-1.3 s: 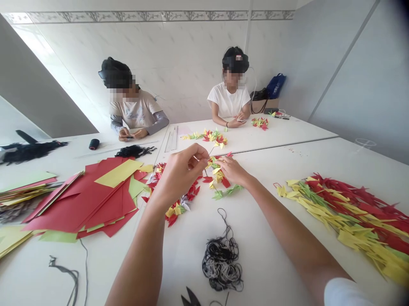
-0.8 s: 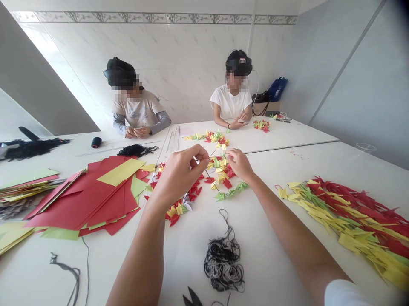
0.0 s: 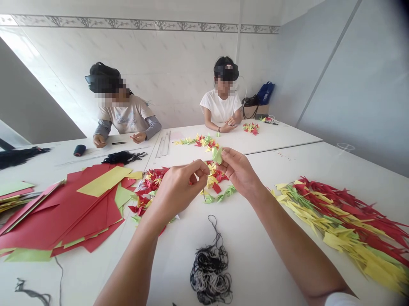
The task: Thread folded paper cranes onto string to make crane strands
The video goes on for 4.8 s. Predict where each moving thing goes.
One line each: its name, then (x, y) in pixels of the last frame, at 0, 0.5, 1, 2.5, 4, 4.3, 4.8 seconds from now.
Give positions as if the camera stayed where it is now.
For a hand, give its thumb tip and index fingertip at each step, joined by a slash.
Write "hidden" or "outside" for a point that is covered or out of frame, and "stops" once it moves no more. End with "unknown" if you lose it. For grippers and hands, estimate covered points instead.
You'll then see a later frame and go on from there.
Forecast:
light green paper crane: (217, 156) (217, 155) (218, 155) (207, 168) (206, 167) (205, 167) (201, 206)
left hand: (202, 178)/(206, 178) (202, 178)/(206, 177) (201, 178)/(205, 178) (208, 171)/(208, 173) (205, 174)/(208, 176) (202, 175)/(203, 181) (191, 169)/(192, 174)
right hand: (221, 151)/(219, 156) (222, 150)/(219, 156) (222, 151)/(220, 155) (224, 156)/(222, 161) (211, 165)/(213, 170) (211, 167)/(212, 171) (228, 156)/(226, 158)

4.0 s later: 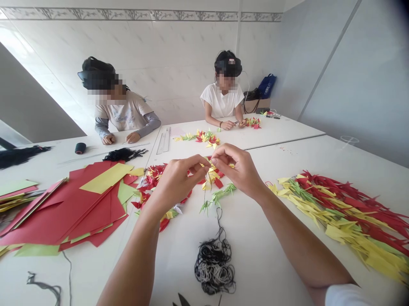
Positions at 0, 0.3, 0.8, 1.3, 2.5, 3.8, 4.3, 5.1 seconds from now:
string with threaded green paper cranes: (217, 196) (218, 196) (220, 195) (219, 195) (214, 197) (216, 195) (221, 189) (221, 192)
light green paper crane: (208, 162) (207, 162) (204, 200) hidden hidden hidden hidden hidden
left hand: (206, 169)/(209, 172) (204, 170)/(205, 176) (192, 165)/(194, 169) (182, 173)/(183, 179) (183, 171)/(185, 179) (164, 169)/(163, 178) (162, 170)/(161, 179) (179, 172)/(179, 179)
right hand: (213, 159)/(215, 165) (212, 162)/(213, 165) (230, 151)/(227, 153) (227, 167)/(221, 166) (215, 157)/(215, 158) (237, 168)/(235, 165) (251, 180)/(239, 176) (239, 146)/(232, 146)

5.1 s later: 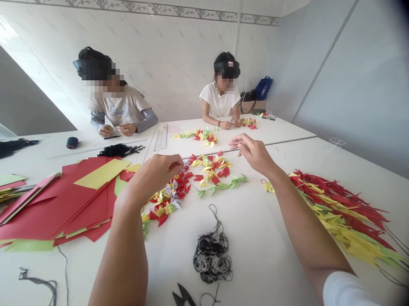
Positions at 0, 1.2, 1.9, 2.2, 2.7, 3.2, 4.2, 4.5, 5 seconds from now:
left hand: (180, 167)/(180, 174) (203, 163)/(207, 166) (203, 163)/(209, 165) (202, 163)/(208, 165) (202, 163)/(208, 165) (202, 163)/(207, 165) stops
right hand: (238, 144)/(231, 144) (222, 138)/(223, 129) (219, 140)/(216, 133) (220, 140)/(218, 133) (221, 139)/(219, 132) (220, 139)/(218, 131) (220, 138)/(219, 131) (221, 139)/(220, 130) (220, 145)/(218, 130)

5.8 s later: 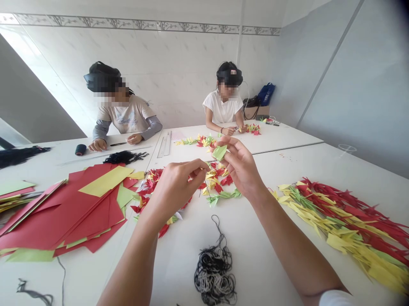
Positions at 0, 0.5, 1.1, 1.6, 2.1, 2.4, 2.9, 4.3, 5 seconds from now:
string with threaded green paper cranes: (221, 196) (220, 196) (217, 196) (223, 197) (224, 196) (223, 194) (224, 197) (211, 203) (214, 202)
light green paper crane: (220, 153) (217, 155) (211, 159) (211, 162) (209, 166) (207, 175) (221, 203) hidden hidden
left hand: (201, 172)/(208, 174) (201, 172)/(206, 175) (201, 169)/(204, 174) (202, 168)/(206, 167) (207, 170)/(206, 175) (203, 178)/(202, 183) (201, 170)/(206, 173) (193, 174)/(198, 181) (190, 173)/(196, 179)
right hand: (222, 151)/(223, 141) (221, 156)/(223, 139) (214, 164)/(212, 144) (211, 164)/(215, 160) (215, 160)/(215, 164) (224, 151)/(224, 154) (213, 160)/(213, 167) (208, 167)/(207, 167) (211, 157)/(215, 163)

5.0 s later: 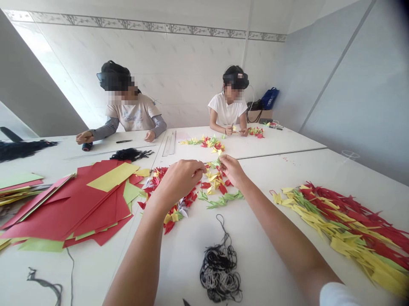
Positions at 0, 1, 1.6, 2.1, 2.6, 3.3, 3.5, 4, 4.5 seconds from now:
string with threaded green paper cranes: (222, 200) (228, 196) (228, 196) (227, 195) (231, 195) (237, 192) (236, 192) (230, 193) (228, 193)
light green paper crane: (219, 161) (226, 154) (225, 153) (218, 156) (219, 158) (202, 157) (205, 158) (216, 160) (219, 162)
left hand: (199, 171)/(204, 177) (209, 166)/(213, 168) (207, 166)/(212, 167) (208, 164)/(207, 171) (210, 165)/(207, 174) (194, 164)/(193, 172) (196, 164)/(195, 172) (205, 167)/(202, 176) (208, 168)/(208, 176)
right hand: (219, 156)/(222, 163) (227, 153)/(228, 155) (227, 153)/(229, 155) (232, 155)/(225, 158) (229, 155)/(225, 158) (251, 142)/(246, 146) (241, 149)/(237, 152) (228, 161)/(226, 162) (230, 161)/(223, 162)

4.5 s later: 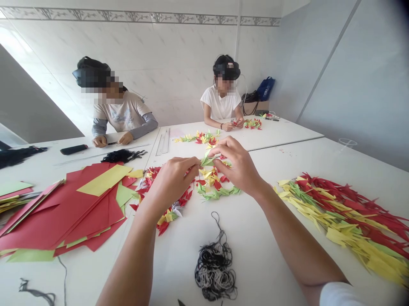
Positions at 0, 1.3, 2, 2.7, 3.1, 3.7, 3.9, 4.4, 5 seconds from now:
light green paper crane: (207, 161) (202, 166) (208, 172) (208, 187) (208, 187) hidden hidden hidden hidden
left hand: (195, 168)/(196, 176) (198, 169)/(203, 169) (202, 172)/(204, 177) (205, 176)/(206, 179) (203, 167)/(205, 166) (201, 165)/(204, 167) (200, 164)/(203, 167) (199, 164)/(201, 167) (202, 167)/(205, 168)
right hand: (218, 159)/(210, 161) (220, 155)/(217, 160) (223, 152)/(220, 158) (222, 153)/(219, 160) (219, 155)/(217, 162) stops

